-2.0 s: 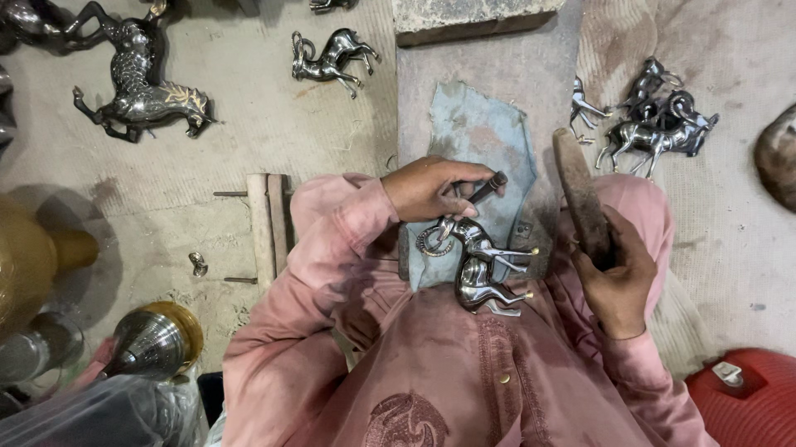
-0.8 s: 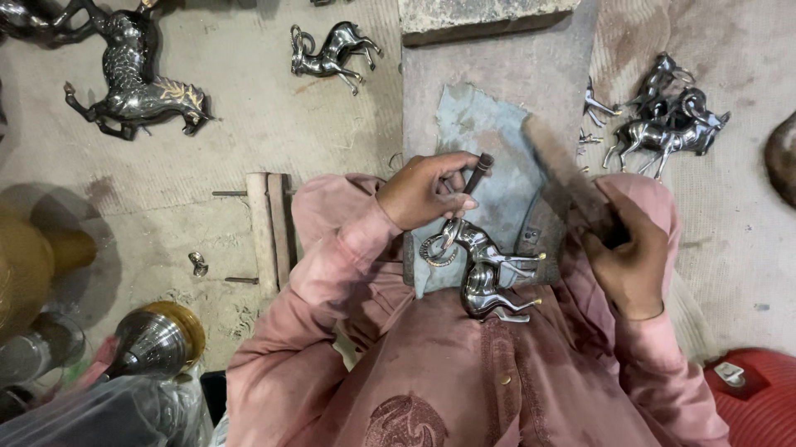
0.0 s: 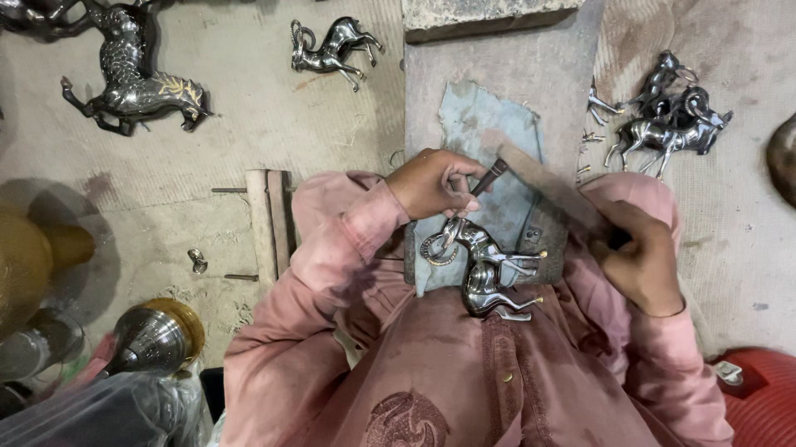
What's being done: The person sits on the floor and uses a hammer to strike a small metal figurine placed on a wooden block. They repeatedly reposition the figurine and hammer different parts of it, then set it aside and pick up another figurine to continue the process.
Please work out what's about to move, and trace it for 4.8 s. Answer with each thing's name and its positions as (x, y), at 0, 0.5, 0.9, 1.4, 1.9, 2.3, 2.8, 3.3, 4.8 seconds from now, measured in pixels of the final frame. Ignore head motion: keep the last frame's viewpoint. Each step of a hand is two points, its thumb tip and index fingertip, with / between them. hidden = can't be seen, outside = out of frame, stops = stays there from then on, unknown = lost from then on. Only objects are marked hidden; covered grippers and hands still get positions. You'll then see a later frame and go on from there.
small dark metal chisel: (486, 181) (478, 179) (464, 179) (452, 184) (443, 186) (443, 183) (470, 172) (475, 173) (476, 178)
wooden mallet stick: (562, 196) (565, 179) (547, 169) (541, 159) (548, 118) (551, 155) (598, 134) (575, 172) (578, 171)
left hand: (480, 210)/(491, 190) (474, 205)/(486, 185) (468, 203)/(469, 181) (461, 204)/(461, 177) (458, 208)/(451, 183) (460, 201)/(453, 170) (480, 196)/(478, 157) (481, 198)/(478, 156) (483, 205)/(488, 170)
right hand: (600, 232)/(603, 198) (594, 222)/(595, 175) (590, 198)/(575, 152) (587, 177)/(568, 141) (586, 165)/(557, 117) (598, 182)/(568, 133) (608, 187)/(608, 133) (610, 192)/(600, 157) (610, 199)/(611, 151)

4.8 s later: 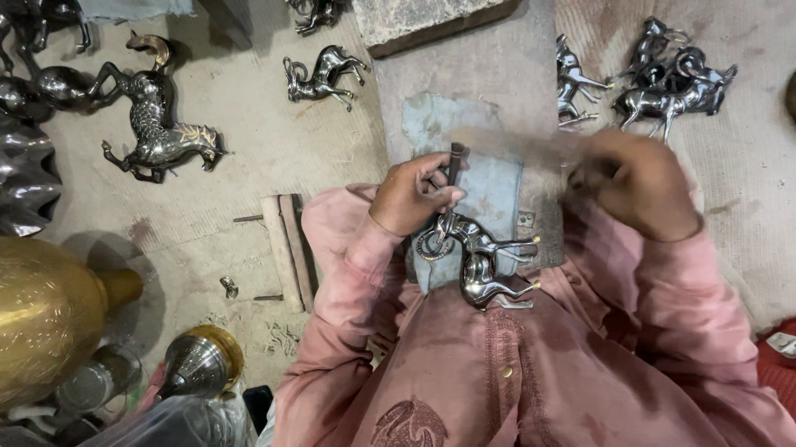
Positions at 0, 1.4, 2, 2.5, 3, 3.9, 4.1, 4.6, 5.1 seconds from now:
silver ram figurine: (478, 256) (478, 256) (478, 256) (478, 256) (471, 248) (468, 252) (485, 251) (463, 276) (454, 271)
small dark metal chisel: (453, 171) (460, 179) (462, 186) (461, 190) (404, 234) (436, 248) (447, 234) (439, 238) (428, 248)
wooden mallet stick: (547, 149) (580, 171) (584, 173) (600, 148) (460, 268) (516, 235) (575, 226) (564, 220) (535, 197)
left hand: (463, 196)/(464, 162) (463, 207)/(470, 172) (461, 214)/(472, 183) (461, 216)/(472, 183) (413, 247)/(413, 220) (436, 249)/(432, 238) (451, 244)/(447, 237) (434, 251)/(433, 240) (429, 251)/(435, 237)
right hand: (585, 172)/(573, 125) (579, 193)/(586, 159) (581, 198)/(586, 170) (601, 196)/(596, 171) (493, 313)/(506, 287) (509, 258)/(493, 244) (528, 267)/(522, 250) (522, 272)/(530, 265) (520, 262)/(526, 240)

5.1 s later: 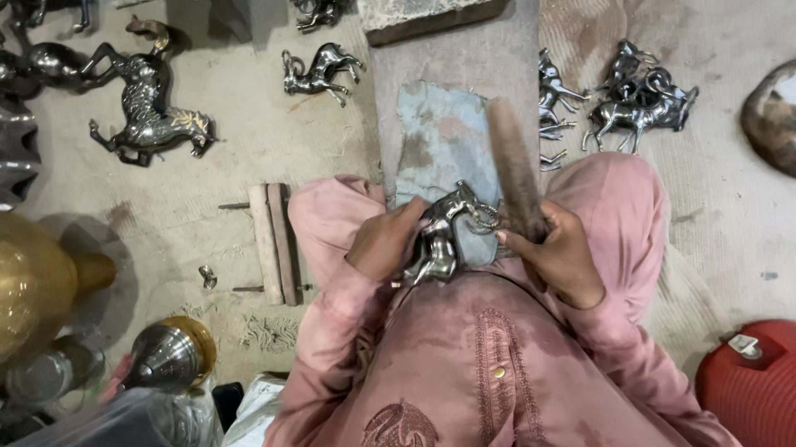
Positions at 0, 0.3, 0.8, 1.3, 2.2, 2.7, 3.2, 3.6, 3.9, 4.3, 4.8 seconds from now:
silver ram figurine: (439, 233) (435, 234) (467, 223) (552, 160) stops
small dark metal chisel: (414, 223) (413, 228) (463, 200) (509, 193) (515, 198) (520, 202) (518, 201) (506, 198) (497, 199) (482, 204) (478, 200)
wooden mallet stick: (517, 176) (492, 192) (482, 191) (569, 185) (575, 207) (578, 213) (601, 204) (601, 188) (599, 187) (602, 190) (610, 190)
left hand: (415, 226)/(422, 213) (413, 232)/(419, 222) (476, 221)/(467, 203) (504, 219)/(507, 184) (509, 222)/(520, 181) (510, 225)/(524, 190) (507, 228)/(517, 192) (504, 223)/(502, 190) (501, 222)/(493, 192) (494, 217)/(476, 208) (493, 219)/(482, 200)
right hand: (501, 239)/(508, 218) (489, 264)/(494, 226) (486, 258)/(490, 228) (562, 231)/(574, 199) (605, 234)/(605, 193) (605, 244)/(602, 207) (612, 232)/(617, 189) (609, 216)/(608, 174) (618, 202)/(597, 169) (620, 195)/(593, 175) (621, 200)/(592, 175)

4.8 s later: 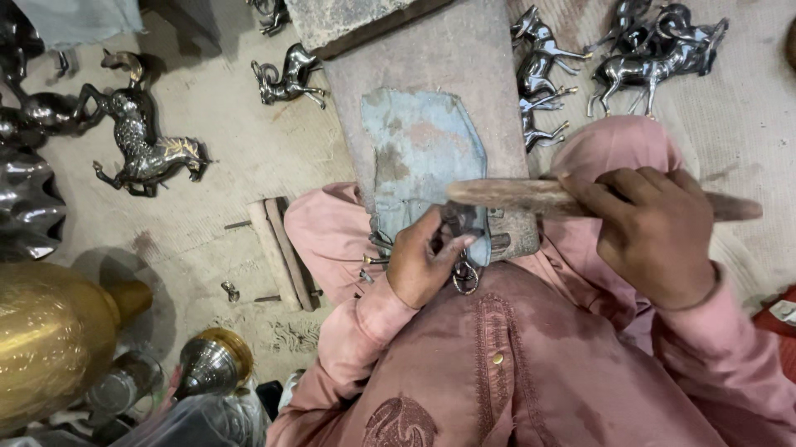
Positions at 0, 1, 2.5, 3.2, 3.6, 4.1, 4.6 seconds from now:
small dark metal chisel: (453, 221) (464, 216) (505, 241) (466, 204) (459, 208) (477, 206) (478, 203)
wooden mallet stick: (595, 199) (591, 186) (625, 244) (620, 242) (669, 221) (583, 202) (585, 194)
left hand: (471, 239)/(457, 221) (479, 234)/(464, 216) (489, 254)/(515, 234) (484, 226)/(493, 202) (473, 230)/(465, 201) (476, 232)/(477, 192) (476, 231)/(476, 191)
right hand: (609, 207)/(573, 184) (608, 196)/(580, 170) (626, 261)/(637, 230) (616, 262)/(630, 228) (591, 250)/(604, 223) (590, 220)/(594, 196) (597, 217)/(582, 194)

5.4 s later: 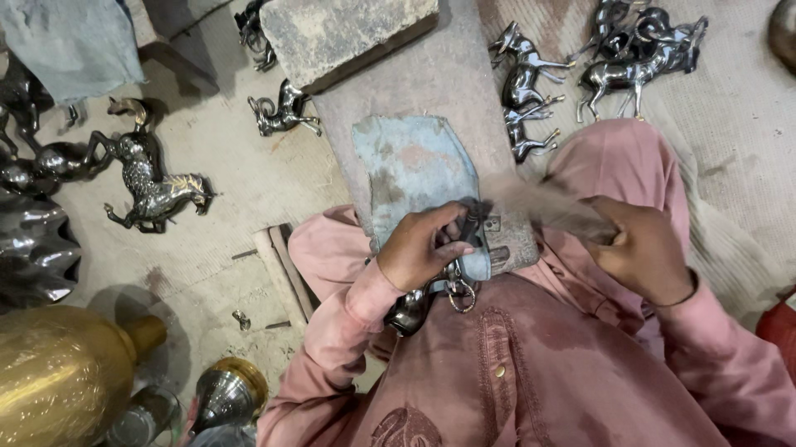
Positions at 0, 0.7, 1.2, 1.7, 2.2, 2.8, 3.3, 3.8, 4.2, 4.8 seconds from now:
silver ram figurine: (428, 292) (428, 292) (428, 292) (428, 292) (428, 292) (428, 292) (428, 292) (428, 292) (424, 284) (422, 349)
small dark metal chisel: (470, 223) (469, 226) (468, 231) (468, 234) (461, 240) (453, 241) (451, 248) (448, 258) (425, 278) (389, 309)
wooden mallet stick: (557, 210) (569, 207) (580, 204) (572, 211) (540, 225) (556, 217) (553, 215) (560, 220) (522, 223) (415, 302)
left hand: (472, 253)/(468, 211) (468, 257)/(466, 215) (467, 258)/(466, 215) (464, 262)/(462, 224) (462, 264)/(458, 227) (458, 267)/(449, 234) (457, 275)/(452, 245) (461, 279)/(457, 256) (412, 275)/(412, 257) (393, 313)/(388, 300)
right hand: (586, 229)/(576, 208) (587, 232)/(573, 209) (588, 230)/(576, 213) (579, 231)/(578, 213) (588, 234)/(569, 216) (588, 234)/(570, 207) (579, 232)/(563, 214) (577, 241)/(564, 216) (524, 269)/(523, 236) (450, 362)/(435, 325)

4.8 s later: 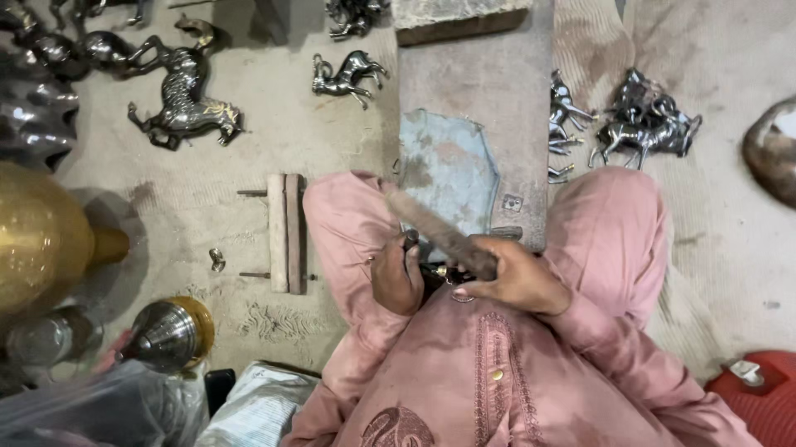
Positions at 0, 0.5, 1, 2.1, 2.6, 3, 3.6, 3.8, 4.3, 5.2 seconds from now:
silver ram figurine: (440, 271) (416, 275) (432, 311) (419, 271) (427, 268) (429, 268) (433, 273) (441, 275) (433, 271) (433, 268)
small dark metal chisel: (409, 241) (376, 215) (418, 241) (415, 276) (421, 269) (408, 260) (427, 267) (434, 266) (418, 265) (442, 226)
wooden mallet stick: (442, 233) (425, 224) (456, 256) (458, 224) (461, 223) (475, 212) (486, 216) (488, 219) (501, 200) (502, 196)
left hand: (413, 245)/(411, 233) (388, 225)/(396, 223) (418, 250)/(416, 240) (420, 279)/(423, 266) (425, 274)/(429, 265) (409, 260)/(412, 249) (430, 280)/(434, 265) (435, 280)/(441, 270) (419, 276)/(420, 259) (449, 242)/(443, 219)
right hand: (458, 296)/(452, 262) (441, 296)/(436, 258) (445, 308)/(447, 287) (436, 279)/(440, 264) (440, 278)/(443, 263) (447, 271)/(455, 257) (454, 276)/(458, 266) (461, 280)/(465, 268) (467, 266)/(466, 254) (533, 235)/(533, 206)

